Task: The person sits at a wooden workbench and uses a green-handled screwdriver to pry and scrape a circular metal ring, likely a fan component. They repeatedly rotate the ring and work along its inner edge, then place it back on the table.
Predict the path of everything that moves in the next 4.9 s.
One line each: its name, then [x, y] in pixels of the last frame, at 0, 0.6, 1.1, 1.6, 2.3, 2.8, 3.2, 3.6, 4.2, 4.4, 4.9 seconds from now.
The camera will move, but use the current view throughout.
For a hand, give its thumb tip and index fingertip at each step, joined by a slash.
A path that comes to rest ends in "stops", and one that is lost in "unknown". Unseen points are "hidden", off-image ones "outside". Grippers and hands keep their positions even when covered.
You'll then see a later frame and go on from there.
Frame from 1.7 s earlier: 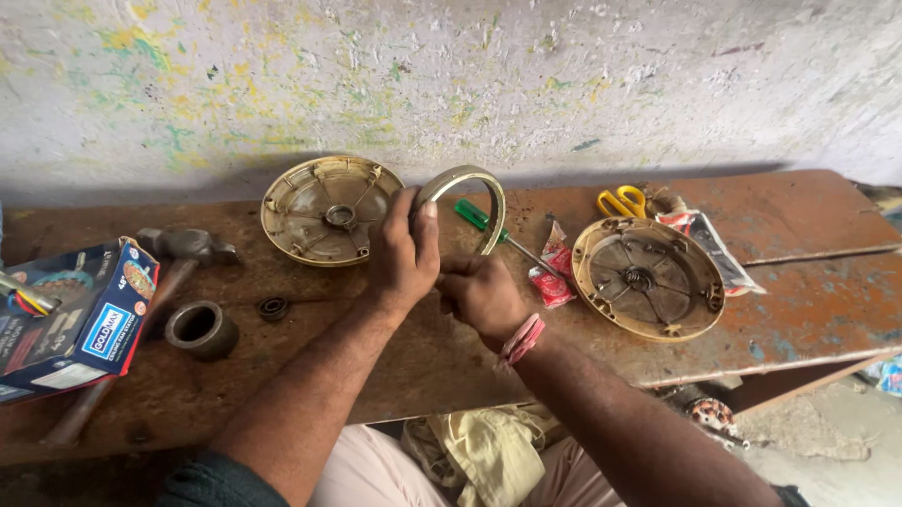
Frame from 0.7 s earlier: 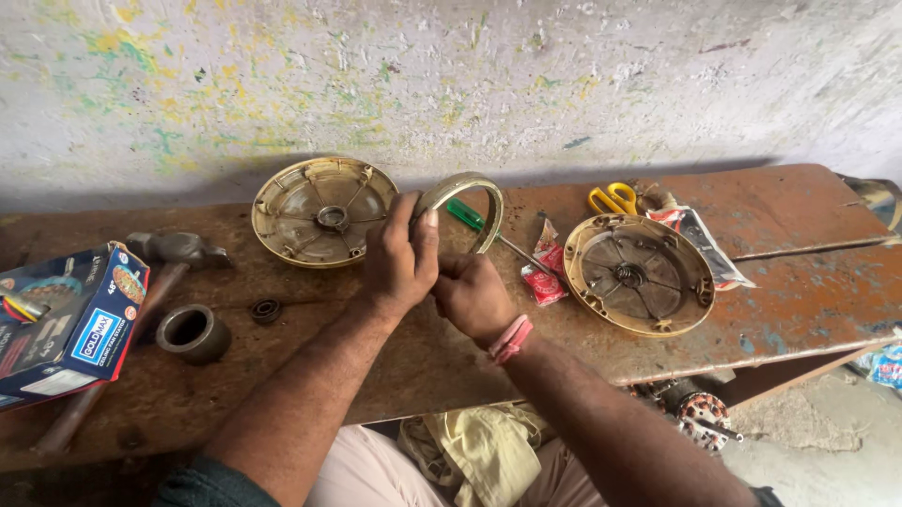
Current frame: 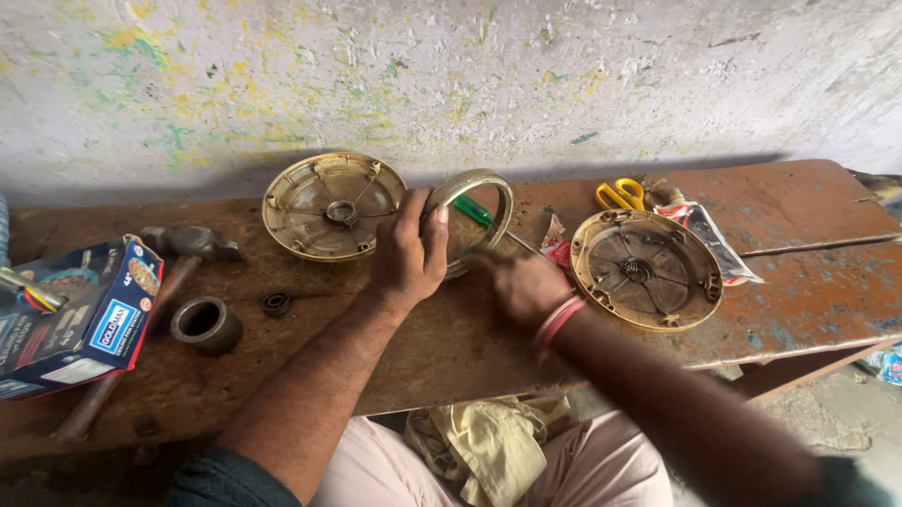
green sandpaper piece: hidden [494, 238] [495, 240] [498, 236] hidden hidden hidden [489, 237] [536, 164] [518, 147] [511, 172]
left hand: [440, 210]/[438, 202] [440, 214]/[438, 197] [438, 214]/[437, 199] [442, 212]/[440, 199] [445, 216]/[444, 196] [438, 215]/[441, 202] [437, 212]/[437, 202] [441, 211]/[439, 199] [431, 210]/[427, 192] [442, 222]/[447, 188] [436, 226]/[451, 224]
right hand: [490, 267]/[461, 252] [504, 266]/[487, 243] [497, 268]/[481, 244] [505, 267]/[487, 242] [450, 293]/[441, 279] [438, 300]/[432, 266] [482, 281]/[464, 251] [494, 268]/[484, 248] [548, 197]/[539, 174] [532, 178]/[515, 157] [538, 194]/[522, 175]

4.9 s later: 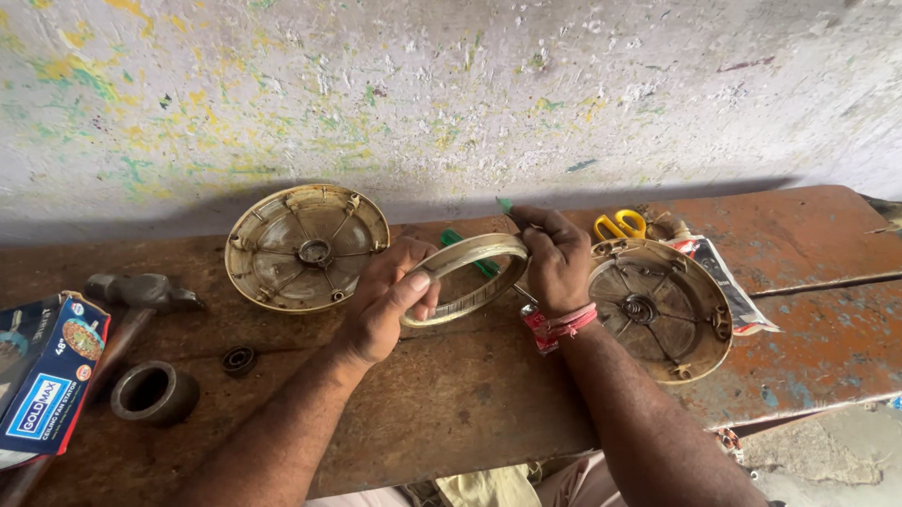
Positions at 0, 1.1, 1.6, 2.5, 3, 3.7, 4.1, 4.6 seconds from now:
metal ring (fan rotor): [462, 279] [449, 243] [459, 237] stops
green sandpaper piece: [505, 207] [494, 268] [501, 262] hidden hidden hidden hidden [513, 297]
left hand: [420, 279]/[438, 271] [434, 207]/[428, 226] [463, 193]/[432, 219] [464, 195]/[435, 215] [468, 198]/[443, 212] [462, 196]/[435, 212] stops
right hand: [534, 231]/[517, 211] [522, 245]/[505, 238] [490, 293]/[468, 265] [456, 310]/[435, 288] [460, 317]/[444, 287] [450, 301]/[436, 278] [455, 307]/[436, 281] [500, 350]/[503, 312]

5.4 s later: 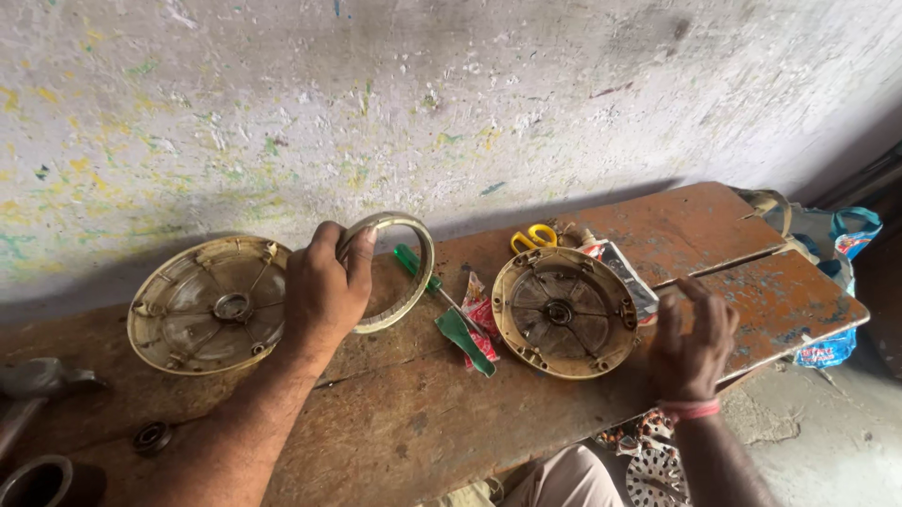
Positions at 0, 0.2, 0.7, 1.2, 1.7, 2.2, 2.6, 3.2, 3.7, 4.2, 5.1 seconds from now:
green-handled screwdriver: [433, 284] [433, 284] [433, 284] [433, 284] [433, 284] [433, 284] [433, 284] [433, 284] [433, 284] [452, 267] [431, 296]
left hand: [369, 232]/[352, 253] [370, 231]/[352, 252] [365, 234]/[350, 257] [360, 231]/[346, 252] [361, 231]/[344, 253] [361, 233]/[344, 255] [363, 232]/[344, 254] [366, 233]/[348, 253] [363, 236]/[347, 254] [353, 242]/[342, 256] [379, 258]/[367, 273]
right hand: [664, 290]/[675, 282] [679, 294]/[692, 287] [645, 294]/[661, 278] [642, 293]/[655, 282] [644, 293]/[656, 282] [645, 292]/[655, 283] [648, 293]/[658, 282] [665, 290]/[671, 284] [468, 297]/[474, 289] [463, 278]/[461, 261] [401, 309]/[405, 300]

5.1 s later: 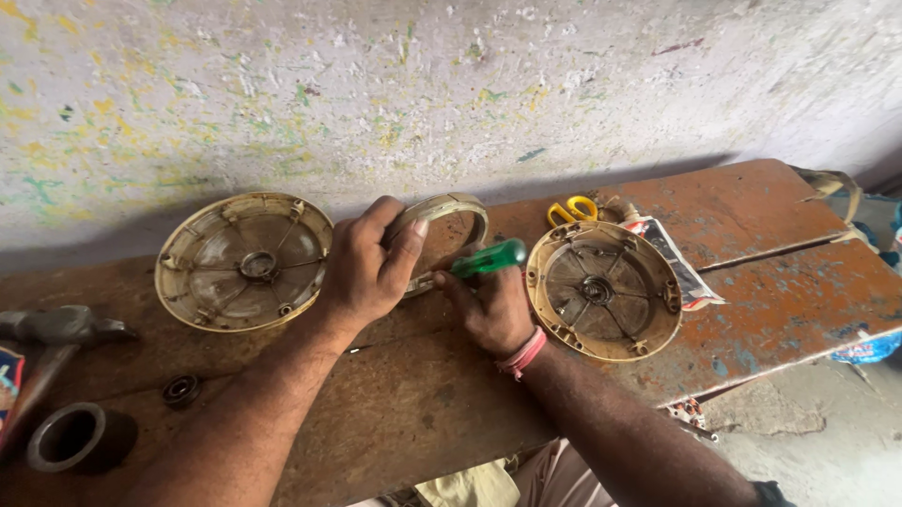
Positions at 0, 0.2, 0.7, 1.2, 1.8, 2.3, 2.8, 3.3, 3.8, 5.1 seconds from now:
green-handled screwdriver: [469, 268] [466, 273] [466, 281] [469, 300] [472, 287] [475, 293] [475, 291] [471, 284] stops
right hand: [437, 279]/[441, 270] [432, 280]/[440, 272] [432, 286]/[434, 280] [438, 296]/[437, 295] [437, 286]/[438, 282] stops

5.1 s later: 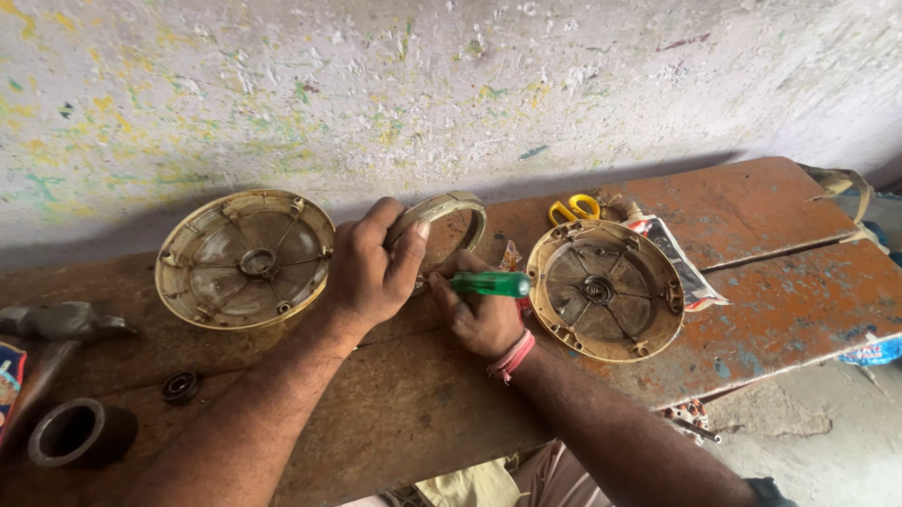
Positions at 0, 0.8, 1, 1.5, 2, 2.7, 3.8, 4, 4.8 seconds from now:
metal ring (fan rotor): [434, 242] [439, 241] [434, 240] [437, 238] [441, 242] [414, 261] [414, 254] stops
left hand: [421, 223]/[402, 241] [419, 227]/[401, 247] [411, 224]/[398, 242] [412, 226]/[398, 246] [416, 228]/[401, 247] [410, 264]/[402, 237] [396, 249]/[385, 268] [397, 249]/[387, 269] [400, 247]/[392, 264]
right hand: [437, 285]/[440, 284] [437, 284]/[435, 278] [435, 284]/[433, 279] [433, 285]/[432, 282] [443, 290]/[440, 288] [444, 288]/[442, 283] [423, 295]/[424, 294] stops

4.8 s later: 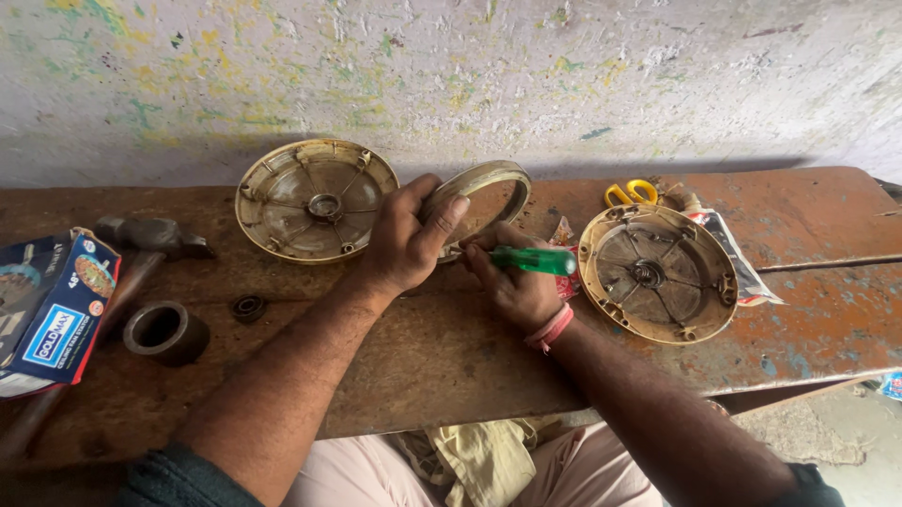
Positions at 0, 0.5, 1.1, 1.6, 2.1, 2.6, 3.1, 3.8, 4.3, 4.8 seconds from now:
green-handled screwdriver: [510, 256] [512, 257] [529, 247] [522, 247] [531, 251] [521, 250] [522, 249] [510, 253] [528, 251] [521, 247]
left hand: [461, 202]/[448, 221] [464, 202]/[446, 221] [446, 198]/[445, 201] [453, 193]/[451, 229] [451, 194]/[445, 227] [460, 197]/[450, 223] stops
right hand: [473, 252]/[473, 249] [471, 246]/[473, 248] [489, 243]/[490, 240] [485, 243]/[486, 242] [488, 247]/[487, 246] [483, 253]/[481, 248] [482, 246]/[483, 243] [478, 247]/[477, 245] [494, 246]/[492, 245] [485, 243]/[485, 242]

